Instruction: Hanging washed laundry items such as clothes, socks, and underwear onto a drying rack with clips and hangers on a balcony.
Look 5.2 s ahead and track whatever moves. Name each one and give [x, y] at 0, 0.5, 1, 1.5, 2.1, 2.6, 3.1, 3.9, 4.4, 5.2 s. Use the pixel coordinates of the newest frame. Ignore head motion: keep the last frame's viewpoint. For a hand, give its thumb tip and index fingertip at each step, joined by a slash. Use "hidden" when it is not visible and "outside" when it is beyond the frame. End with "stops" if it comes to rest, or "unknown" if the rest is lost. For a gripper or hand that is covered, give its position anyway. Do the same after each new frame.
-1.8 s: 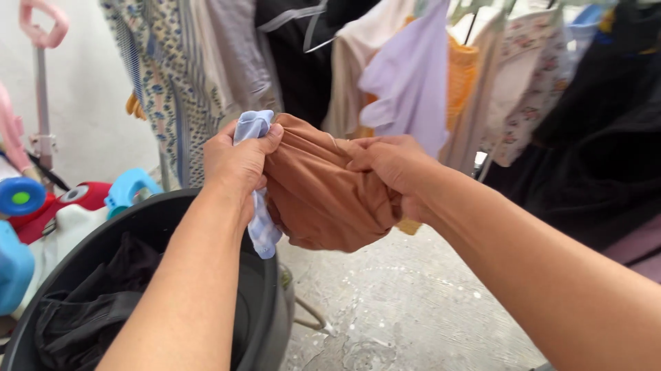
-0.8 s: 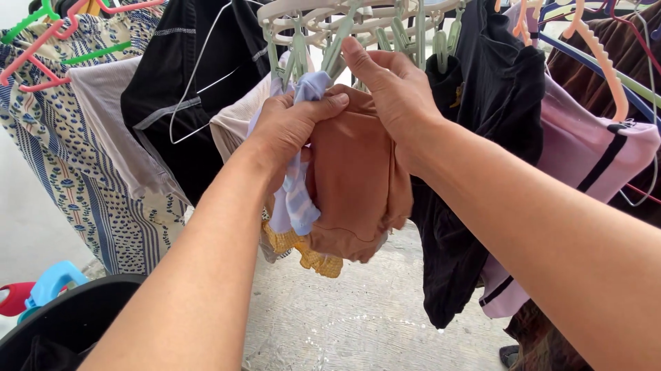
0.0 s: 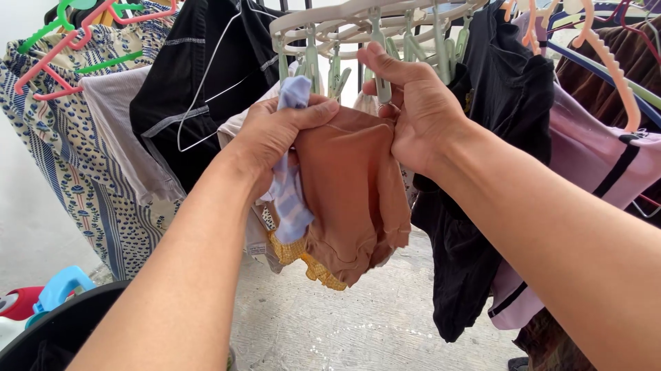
brown underwear: [349, 194] [354, 194] [359, 194] [383, 191] [361, 197] stops
blue striped sock: [289, 175] [290, 176] [295, 174] [305, 172] [318, 165] [316, 165] [342, 158] [330, 180] [341, 186] [339, 138]
round clip hanger with green pegs: [374, 23] [375, 28] [369, 33] [373, 35] [376, 36] [376, 34] [387, 28] [361, 39] [365, 38] [375, 54]
left hand: [338, 102]/[332, 102] [348, 113]/[341, 115] [344, 101]/[342, 108] [326, 127]/[306, 106] [323, 111]/[314, 119] [318, 113]/[316, 117] [338, 107]/[348, 110] [343, 138]/[339, 122] [344, 140]/[343, 130] [301, 136]/[301, 144]
right hand: [372, 44]/[360, 57] [370, 50]/[368, 51] [362, 66]/[361, 61] [376, 85]/[401, 53] [317, 93]/[331, 106] [324, 89]/[322, 100] [439, 60]/[442, 73] [355, 81]/[368, 64] [350, 62]/[369, 55] [321, 137]/[345, 120]

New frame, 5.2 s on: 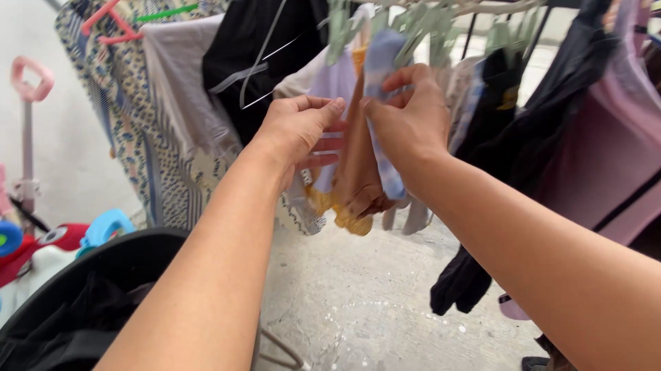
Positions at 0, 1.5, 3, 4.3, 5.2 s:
black jeans: [72, 325] outside [144, 370] outside outside
left hand: [343, 103]/[341, 113] [124, 299]/[126, 288] [75, 339]/[70, 315] outside [98, 333]/[95, 337]
right hand: [363, 106]/[390, 89] [153, 311]/[179, 302] [230, 283]/[232, 283] [171, 312]/[172, 311] outside/[152, 353]

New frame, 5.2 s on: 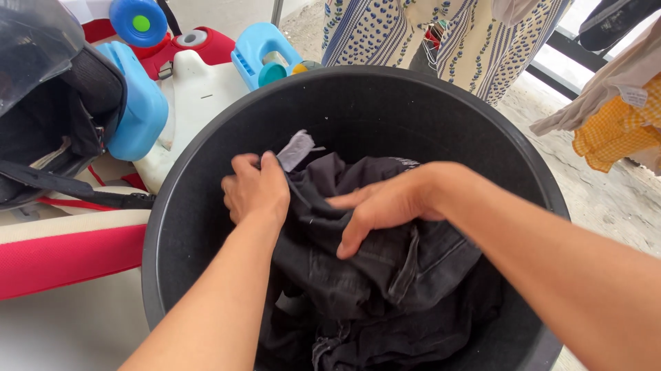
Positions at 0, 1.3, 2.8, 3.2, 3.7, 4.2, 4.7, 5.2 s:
black jeans: [372, 258] [375, 270] hidden hidden hidden [448, 311] outside outside
left hand: [268, 162]/[255, 164] [243, 221]/[220, 186] outside outside [109, 84]/[220, 33] [237, 240]/[217, 210] outside unknown
right hand: [346, 254]/[330, 209] [485, 190]/[483, 171] outside outside outside [605, 239]/[563, 193] outside unknown

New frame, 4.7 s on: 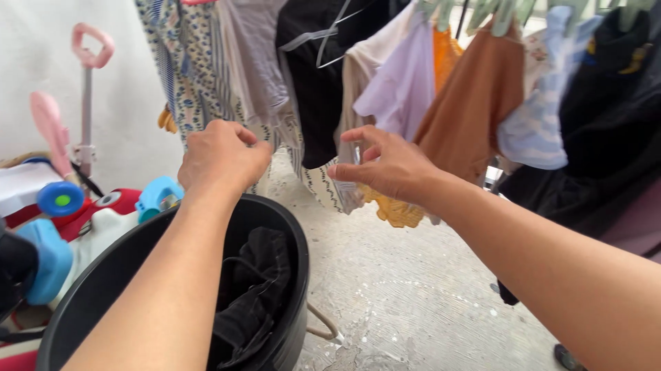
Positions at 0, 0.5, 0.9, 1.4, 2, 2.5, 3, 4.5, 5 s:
left hand: [262, 152]/[254, 146] [435, 101]/[401, 104] [563, 93]/[512, 107] outside outside outside outside outside outside
right hand: [329, 175]/[349, 138] [499, 107]/[519, 84] [629, 109]/[632, 81] outside outside outside outside outside outside

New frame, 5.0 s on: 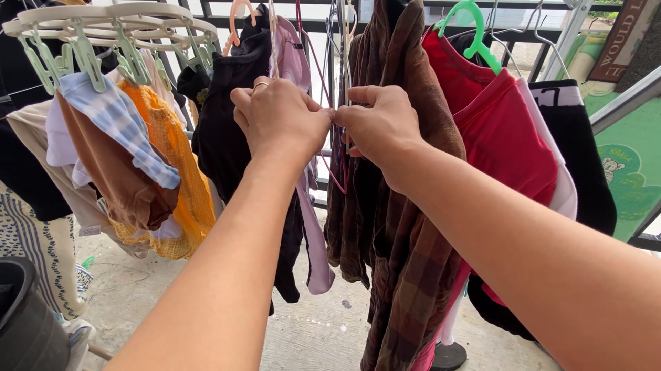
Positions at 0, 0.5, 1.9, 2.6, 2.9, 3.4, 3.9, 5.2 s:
red wire hanger: [322, 108] [317, 102] [318, 99] [308, 104] [307, 98] [305, 91] [288, 56] [301, 105]
bunch of empty hangers: [342, 77] [340, 76] [336, 73] [328, 73] [321, 73] [321, 65] [362, 67] [332, 42]
left hand: [328, 114]/[316, 113] [338, 116]/[314, 125] [327, 107]/[320, 109] [319, 117]/[307, 118] [311, 114]/[296, 121] [312, 105]/[292, 112] [282, 96]/[262, 102] [321, 139]/[297, 118]
right hand: [334, 114]/[350, 94] [343, 117]/[350, 93] [335, 103]/[328, 107] [320, 110]/[320, 110] [317, 111]/[313, 108] [315, 116]/[313, 113] [362, 105]/[367, 107] [302, 98]/[295, 83]

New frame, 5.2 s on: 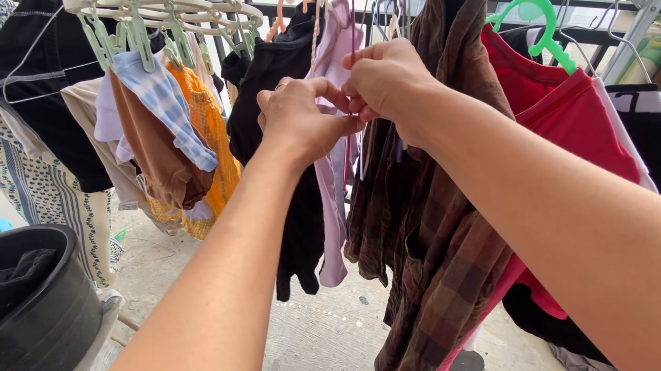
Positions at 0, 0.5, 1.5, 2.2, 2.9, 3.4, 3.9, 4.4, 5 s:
black jeans: [25, 273] [25, 273] [25, 273] [25, 273] [25, 273] outside outside outside outside
red wire hanger: [351, 93] [294, 104] outside outside outside outside [24, 257] outside outside
left hand: [369, 129]/[344, 107] [281, 135]/[279, 99] outside outside outside outside outside outside outside
right hand: [353, 86]/[346, 71] [285, 76]/[292, 80] outside outside outside outside outside outside outside

